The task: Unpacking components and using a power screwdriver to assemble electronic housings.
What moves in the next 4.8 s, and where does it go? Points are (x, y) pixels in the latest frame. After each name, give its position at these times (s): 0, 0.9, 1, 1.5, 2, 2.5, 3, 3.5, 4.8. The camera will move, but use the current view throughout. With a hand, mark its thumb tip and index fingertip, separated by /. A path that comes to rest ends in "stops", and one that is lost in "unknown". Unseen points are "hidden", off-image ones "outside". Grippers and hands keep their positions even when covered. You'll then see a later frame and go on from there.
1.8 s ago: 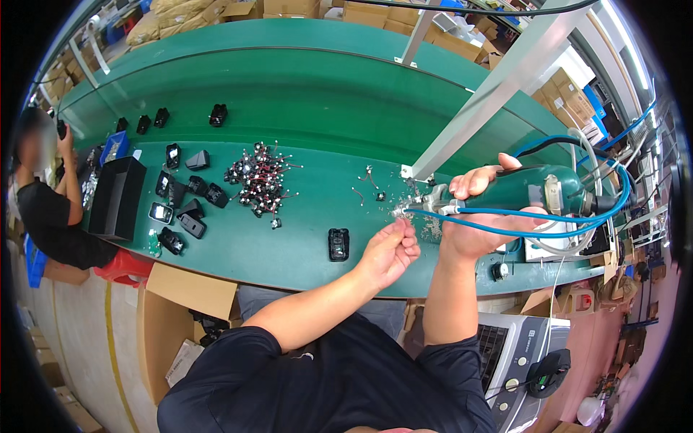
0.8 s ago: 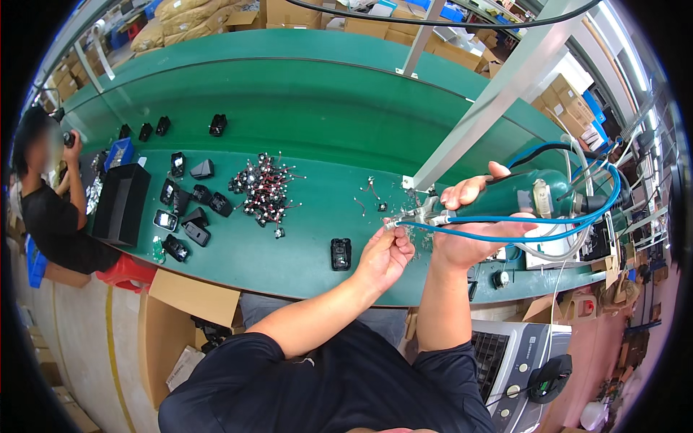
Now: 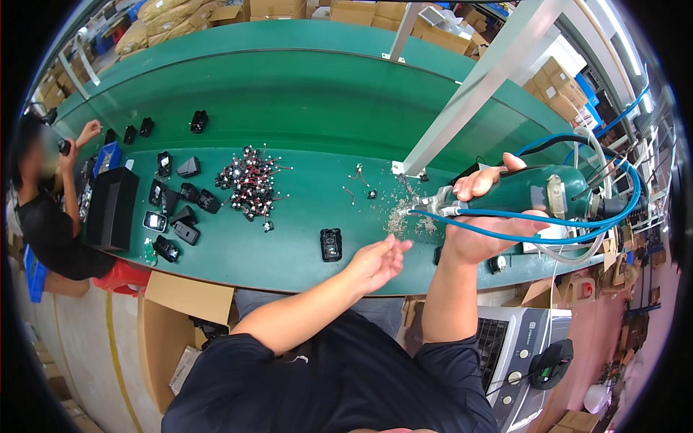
green power screwdriver with blue hoses: (524, 192) (462, 194) (453, 190) (434, 178) (436, 160) (395, 191) (394, 196) (386, 204) (461, 130)
black plastic housing: (330, 245) (330, 245) (330, 245) (330, 245) (336, 249) (333, 251) (332, 250) (330, 250) (248, 118)
left hand: (390, 232)/(397, 234) (339, 259)/(358, 253) (329, 255)/(345, 251) (332, 275)/(327, 224) (347, 274)/(338, 230) (347, 275)/(336, 233) (346, 274)/(335, 233) (346, 273)/(333, 234) (197, 195)/(196, 179)
right hand: (551, 232)/(504, 152) (499, 224)/(441, 163) (487, 222)/(428, 162) (475, 205)/(407, 149) (512, 191)/(417, 117) (433, 215)/(361, 171) (443, 227)/(364, 174) (425, 230)/(353, 190) (275, 240)/(284, 227)

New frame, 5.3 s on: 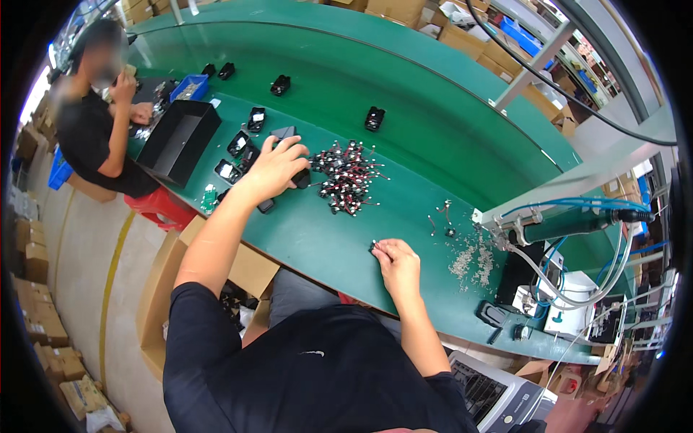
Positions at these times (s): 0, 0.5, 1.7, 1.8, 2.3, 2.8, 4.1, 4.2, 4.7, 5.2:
green power screwdriver with blue hoses: (565, 224) (565, 224) (565, 224) (565, 224) (565, 224) (542, 259) (541, 273) (539, 271) (502, 262) (501, 264)
black plastic housing: (300, 176) (361, 264) (386, 277) (388, 277) (401, 268) (404, 273) stops
small black wired component: (374, 248) (395, 282) (386, 281) (388, 282) hidden hidden hidden hidden hidden hidden
left hand: (289, 185)/(305, 165) (362, 278)/(366, 252) (384, 294)/(400, 261) (384, 294)/(402, 262) (399, 290)/(409, 248) (402, 296)/(412, 256) stops
right hand: (377, 249)/(380, 245) (394, 288)/(398, 283) (389, 290)/(392, 284) (391, 290)/(393, 284) (509, 289)/(548, 285) (566, 300)/(533, 223) (565, 321)/(517, 241) (564, 328)/(519, 241) (520, 306)/(473, 235) (516, 309)/(474, 239)

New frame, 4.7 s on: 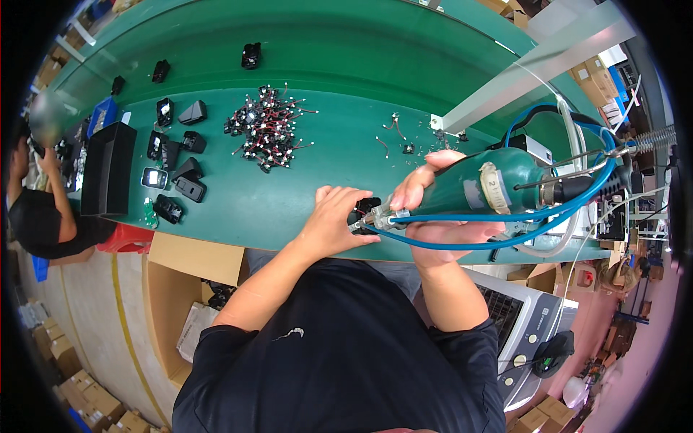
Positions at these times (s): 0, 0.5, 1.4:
green power screwdriver with blue hoses: (468, 188) (470, 191) (510, 192)
black plastic housing: (365, 214) (365, 214) (317, 60)
left hand: (374, 240)/(369, 194) (374, 241)/(370, 195) (315, 82)/(320, 49)
right hand: (512, 241)/(425, 152) (507, 243)/(427, 156) (480, 207)/(513, 170)

